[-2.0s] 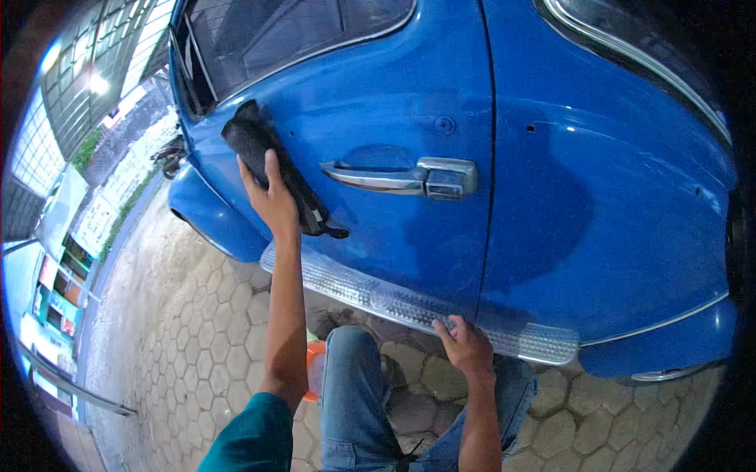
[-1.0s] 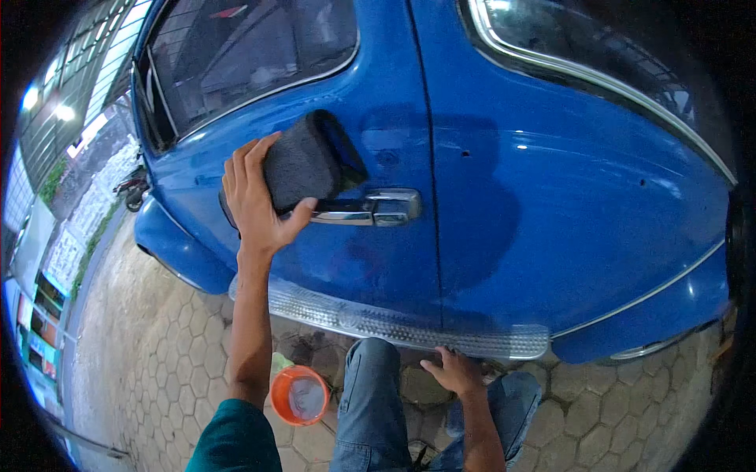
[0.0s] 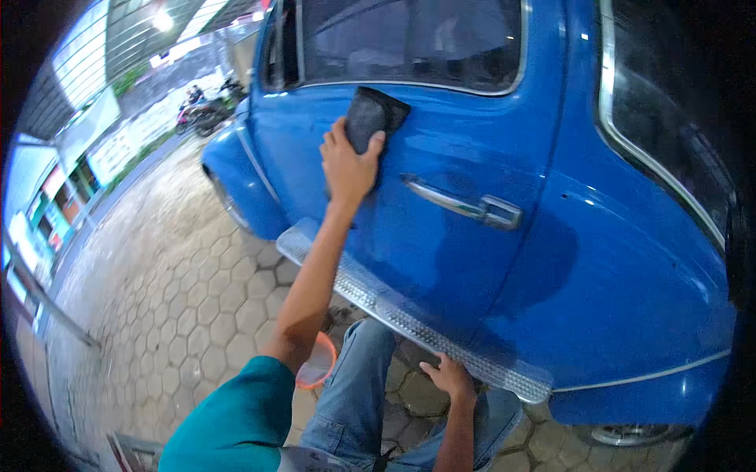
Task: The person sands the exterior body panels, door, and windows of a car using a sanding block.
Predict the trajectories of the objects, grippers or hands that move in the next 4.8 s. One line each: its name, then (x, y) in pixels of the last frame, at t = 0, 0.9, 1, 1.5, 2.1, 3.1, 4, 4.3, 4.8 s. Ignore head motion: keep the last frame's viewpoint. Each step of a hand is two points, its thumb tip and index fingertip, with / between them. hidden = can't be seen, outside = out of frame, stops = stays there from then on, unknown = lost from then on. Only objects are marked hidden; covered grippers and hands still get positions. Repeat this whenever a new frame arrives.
black sanding block with red end: (365, 136) (367, 274) (384, 277) (447, 316) (544, 348) (562, 143) (615, 256) (623, 290) (644, 256)
left hand: (381, 136)/(343, 123) (347, 255)/(368, 269) (348, 256)/(369, 270) (437, 296)/(431, 305) (492, 326)/(491, 322) (473, 193)/(460, 204) (466, 190)/(454, 202) (458, 187)/(446, 200) (446, 181)/(439, 196)
right hand: (418, 364)/(438, 354) (387, 358)/(406, 348) (390, 358)/(409, 348) (465, 343)/(464, 348) (562, 344)/(577, 356) (537, 143)/(531, 91) (607, 257)/(640, 224) (619, 282)/(659, 263) (638, 254)/(679, 228)

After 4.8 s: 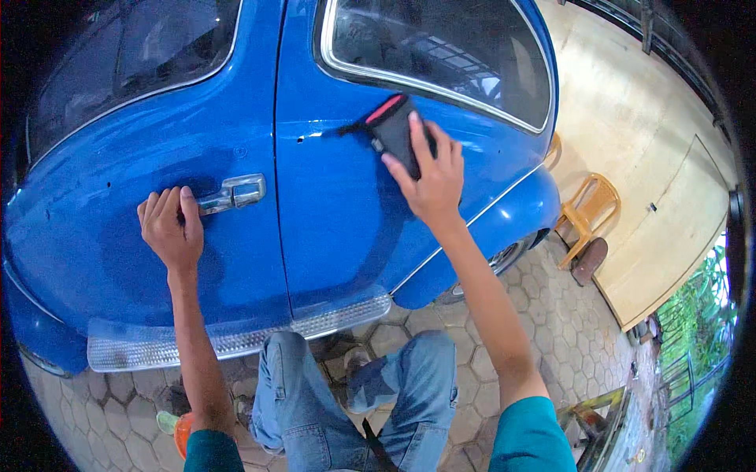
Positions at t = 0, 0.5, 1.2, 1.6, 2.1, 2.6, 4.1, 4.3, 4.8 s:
black sanding block with red end: (406, 147) (366, 146) (350, 169) (380, 146) (448, 177) (387, 144) (308, 98) (336, 72) (332, 118)
left hand: (183, 186)/(183, 205) (212, 190)/(204, 195) (218, 192)/(204, 193) (232, 176)/(216, 191) (260, 178)/(221, 204) (267, 196)/(227, 201) (267, 201)/(230, 205) stops
right hand: (400, 149)/(434, 112) (347, 136)/(379, 89) (336, 170)/(342, 133) (361, 142)/(382, 103) (432, 172)/(468, 147) (370, 145)/(396, 102) (293, 110)/(272, 61) (307, 92)/(307, 36) (305, 138)/(311, 82)

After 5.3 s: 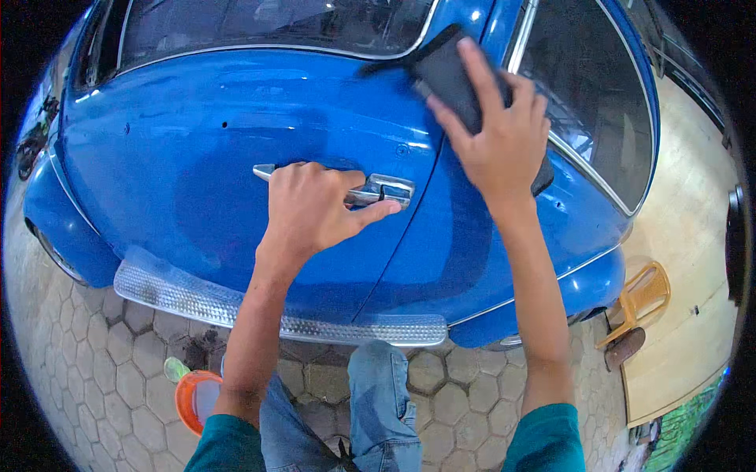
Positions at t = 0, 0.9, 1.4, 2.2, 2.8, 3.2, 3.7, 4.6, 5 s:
black sanding block with red end: (478, 109) (497, 125) (470, 161) (493, 95) (426, 111) (433, 119) (535, 195) (557, 134) (478, 175)
left hand: (394, 211)/(350, 199) (395, 210)/(351, 199) (396, 206)/(335, 203) (388, 186)/(343, 193) (403, 188)/(354, 190) (411, 209)/(358, 191) (405, 208)/(366, 189) (366, 205)/(345, 193) (328, 241)/(329, 207)
right hand: (437, 106)/(456, 50) (460, 116)/(492, 66) (434, 166)/(451, 109) (449, 88)/(462, 31) (393, 115)/(378, 59) (409, 118)/(396, 63) (510, 178)/(549, 154) (521, 113)/(556, 77) (452, 188)/(461, 136)

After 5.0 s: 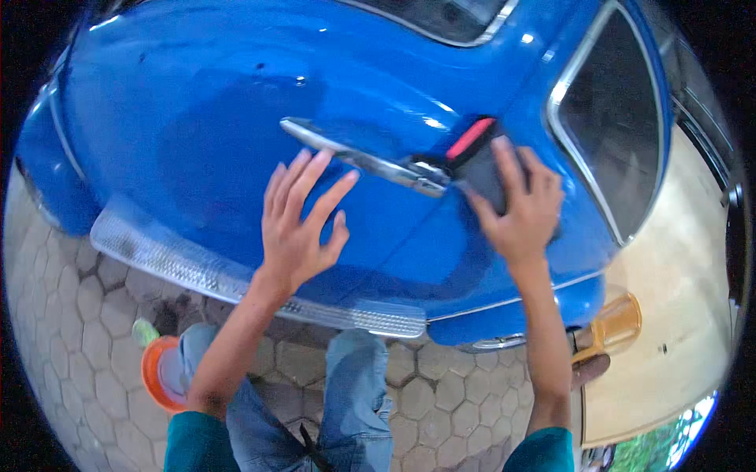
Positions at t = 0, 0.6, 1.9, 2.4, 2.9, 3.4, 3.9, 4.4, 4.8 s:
black sanding block with red end: (500, 179) (259, 99) (192, 221) (211, 267) (187, 251) (188, 248) (195, 260) (193, 237) (199, 234)
left hand: (331, 219)/(342, 183) (227, 220)/(197, 192) (226, 242)/(193, 233) (197, 245)/(213, 244) (190, 243)/(174, 245) (192, 239)/(156, 242) (206, 244)/(173, 251) (216, 245)/(165, 233) (225, 245)/(173, 231)
right hand: (469, 187)/(492, 139) (230, 124)/(195, 83) (307, 317)/(307, 299) (320, 322)/(321, 299) (313, 327)/(314, 303) (304, 323)/(305, 300) (290, 322)/(291, 300) (280, 324)/(278, 300) (285, 322)/(289, 299)

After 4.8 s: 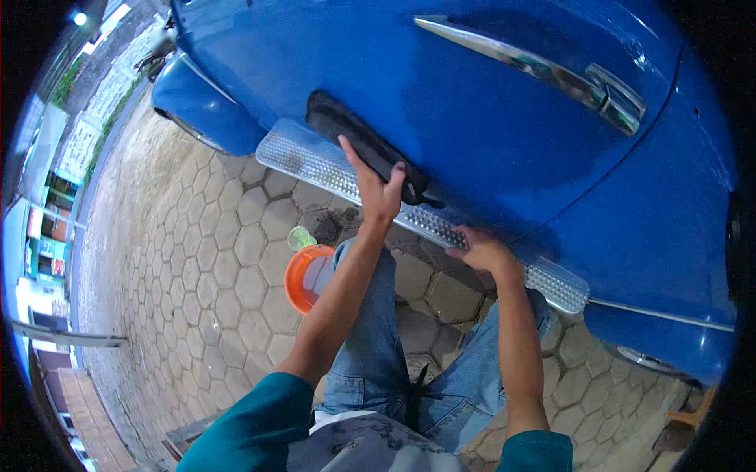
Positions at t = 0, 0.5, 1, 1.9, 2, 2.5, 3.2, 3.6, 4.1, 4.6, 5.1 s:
black sanding block with red end: (366, 145) (367, 145) (358, 157) (382, 227) (364, 248) outside (337, 38) (340, 6) outside (360, 68) (298, 245)
left hand: (395, 159)/(337, 141) (391, 154)/(334, 136) (374, 153)/(324, 150) (397, 281)/(370, 207) (369, 320)/(346, 249) (238, 318)/(240, 302) (280, 274)/(276, 265) (290, 274)/(284, 264) (290, 275)/(285, 265) (301, 269)/(297, 250) (290, 246)/(313, 222)
right hand: (448, 251)/(461, 228) (452, 254)/(464, 230) (449, 252)/(460, 228) (397, 215)/(392, 198) (373, 235)/(374, 209) unknown

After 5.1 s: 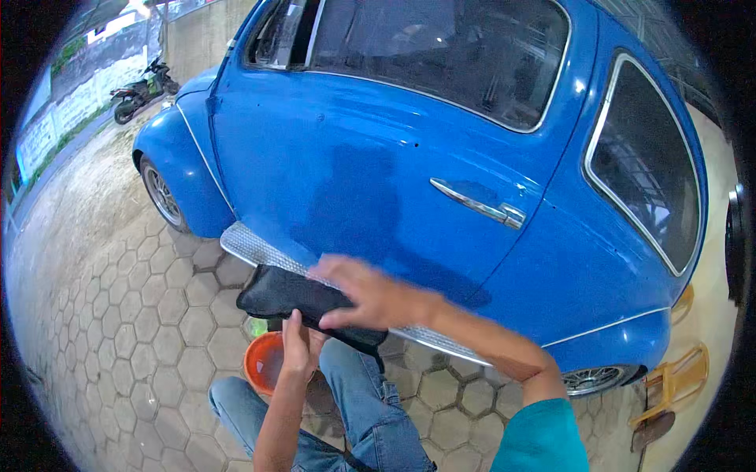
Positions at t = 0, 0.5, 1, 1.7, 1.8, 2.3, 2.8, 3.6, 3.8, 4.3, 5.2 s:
black sanding block with red end: (313, 307) (261, 339) (275, 346) (377, 234) (353, 240) (353, 246) (310, 207) (300, 160) (289, 140) (330, 125) (397, 278)
left hand: (293, 313)/(306, 299) (243, 326)/(260, 323) (260, 330)/(286, 343) (356, 227)/(332, 244) (329, 225)/(311, 242) (330, 232)/(310, 249) (301, 190)/(279, 205) (302, 172)/(279, 158) (304, 148)/(290, 130) (343, 131)/(334, 108) (380, 271)/(358, 283)
right hand: (324, 308)/(320, 262) (444, 198)/(461, 211) (462, 230)/(471, 238) (457, 255)/(460, 268) (457, 255)/(462, 267) (464, 239)/(469, 246) (463, 243)/(469, 255) (460, 250)/(468, 261) (462, 248)/(469, 259) (464, 254)/(470, 267) (463, 255)/(469, 268)

